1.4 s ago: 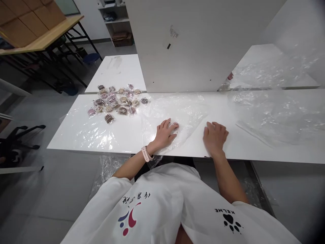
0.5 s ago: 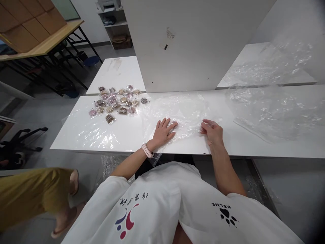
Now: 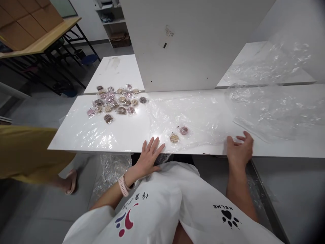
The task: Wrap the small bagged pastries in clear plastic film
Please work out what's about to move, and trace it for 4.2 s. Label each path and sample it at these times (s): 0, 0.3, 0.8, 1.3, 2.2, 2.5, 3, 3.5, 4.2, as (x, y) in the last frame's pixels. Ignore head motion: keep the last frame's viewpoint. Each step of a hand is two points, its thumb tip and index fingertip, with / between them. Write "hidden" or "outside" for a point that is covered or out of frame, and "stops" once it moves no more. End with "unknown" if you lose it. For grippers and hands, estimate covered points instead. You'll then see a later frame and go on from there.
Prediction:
bagged yellow pastry: (174, 138) (174, 138) (177, 124) (178, 123) (177, 124) (176, 125) (177, 122) hidden hidden
left hand: (161, 164)/(165, 144) (158, 153)/(159, 154) (160, 116)/(159, 117) (176, 128)/(182, 120) (176, 118)/(177, 120) (175, 130)/(178, 123) (174, 127)/(175, 126) (182, 122)/(185, 115) (181, 127)/(186, 119)
right hand: (228, 137)/(242, 131) (189, 153)/(189, 141) (194, 130)/(194, 127) (187, 133)/(185, 123) (190, 122)/(185, 123) (183, 130)/(183, 123) (183, 124)/(179, 118) (181, 127)/(179, 126) (184, 126)/(178, 119)

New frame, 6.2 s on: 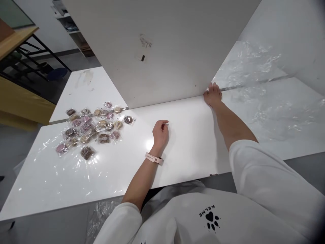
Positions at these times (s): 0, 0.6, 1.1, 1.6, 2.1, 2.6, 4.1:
clear plastic film sheet: (277, 115) (266, 125) (211, 179) (182, 157) (185, 143) (169, 146) (181, 149)
bagged dark round pastry: (128, 120) (128, 120) (128, 120) (128, 120) (128, 120) (135, 121) (186, 150)
left hand: (166, 127)/(169, 123) (168, 126)/(169, 124) (155, 147)/(153, 136) (102, 169)/(98, 164) (167, 131)/(166, 126) (138, 125)/(133, 119) (191, 172)/(188, 150)
right hand: (209, 89)/(215, 81) (239, 119)/(233, 115) (184, 209)/(170, 189) (243, 171)/(239, 169) (201, 116)/(202, 110) (179, 134)/(175, 124) (202, 172)/(202, 163)

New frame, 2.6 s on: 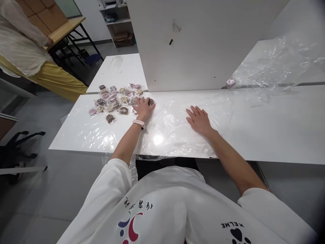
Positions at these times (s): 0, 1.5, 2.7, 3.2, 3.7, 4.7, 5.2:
clear plastic film sheet: (178, 125) (188, 125) (190, 124) (193, 123) (194, 125) (198, 120) (200, 117)
bagged dark round pastry: (151, 102) (192, 132) (192, 132) (192, 132) (192, 132) (191, 125) (193, 119)
bagged yellow pastry: (137, 102) (137, 102) (137, 102) (137, 102) (137, 102) (181, 124) (183, 117)
left hand: (153, 105)/(149, 100) (192, 149)/(194, 131) (162, 129)/(159, 132) (170, 144)/(172, 147) (190, 154)/(198, 149) (178, 131)/(183, 124) (167, 133)/(169, 132)
right hand: (188, 117)/(187, 110) (203, 149)/(205, 144) (215, 118)/(217, 109) (205, 139)/(204, 142) (211, 122)/(208, 119) (192, 134)/(189, 124) (196, 117)/(193, 121)

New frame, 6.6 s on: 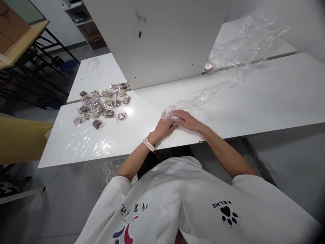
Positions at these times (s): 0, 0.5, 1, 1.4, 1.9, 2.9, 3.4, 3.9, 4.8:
clear plastic film sheet: (185, 107) (183, 116) (189, 113) (190, 108) (194, 102) hidden hidden hidden hidden
clear plastic film sheet: hidden hidden hidden hidden (245, 63) (242, 59) (192, 130) (170, 121) (181, 140)
left hand: (178, 125)/(178, 122) (170, 124)/(173, 119) (184, 117)/(179, 121) (174, 102)/(173, 100) (172, 111)/(176, 108) (172, 111)/(176, 109) (172, 112)/(169, 108) (143, 107)/(141, 98) unknown
right hand: (173, 122)/(167, 116) (173, 127)/(172, 122) (180, 130)/(182, 119) (196, 106)/(197, 105) (195, 106)/(193, 98) (231, 86)/(227, 89) (154, 150)/(154, 153) unknown

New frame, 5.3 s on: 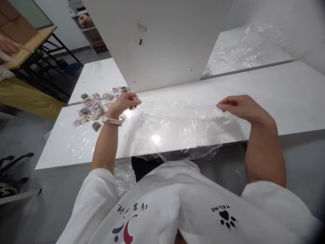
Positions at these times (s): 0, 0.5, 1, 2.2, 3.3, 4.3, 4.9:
clear plastic film sheet: (175, 127) (180, 121) (178, 119) (178, 119) (185, 124) (182, 118) (184, 120)
bagged brown pastry: (125, 102) (125, 101) (125, 100) (175, 125) (175, 125) (172, 126) (174, 124)
bagged pink pastry: hidden hidden hidden (122, 114) (166, 134) hidden (163, 126)
left hand: (142, 103)/(137, 103) (135, 94)/(133, 91) (134, 104)/(134, 102) (138, 112)/(133, 112) (152, 151)/(154, 152) (163, 132)/(168, 124) (162, 124)/(161, 118)
right hand: (217, 106)/(218, 109) (183, 111)/(181, 105) (180, 115)/(177, 107) (179, 115)/(175, 107) (200, 145)/(199, 141) (173, 134)/(169, 126) (177, 121)/(177, 119)

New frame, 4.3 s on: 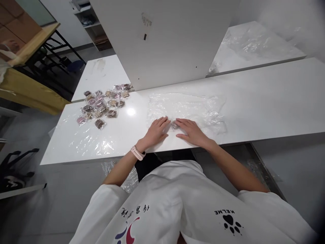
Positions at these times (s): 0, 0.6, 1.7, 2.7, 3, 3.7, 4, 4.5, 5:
clear plastic film sheet: (185, 117) (188, 118) (188, 112) (200, 107) (197, 107) (169, 106) (171, 112) (174, 109) (169, 105)
bagged brown pastry: (175, 125) (177, 122) (166, 116) hidden hidden hidden hidden hidden hidden
bagged pink pastry: hidden (166, 124) (160, 115) hidden hidden hidden hidden hidden hidden
left hand: (166, 130)/(171, 122) (165, 122)/(164, 116) (156, 114)/(156, 113) (174, 120)/(178, 114) (174, 121)/(178, 114) (171, 123)/(176, 118) (167, 122)/(173, 112) (171, 109)/(170, 105) (165, 102)/(164, 99)
right hand: (177, 133)/(172, 124) (181, 119)/(181, 117) (171, 123)/(167, 116) (233, 94)/(236, 97) (219, 121)/(216, 120) (171, 117)/(166, 114) (174, 121)/(170, 116) (178, 109)/(178, 105) (172, 102)/(173, 106)

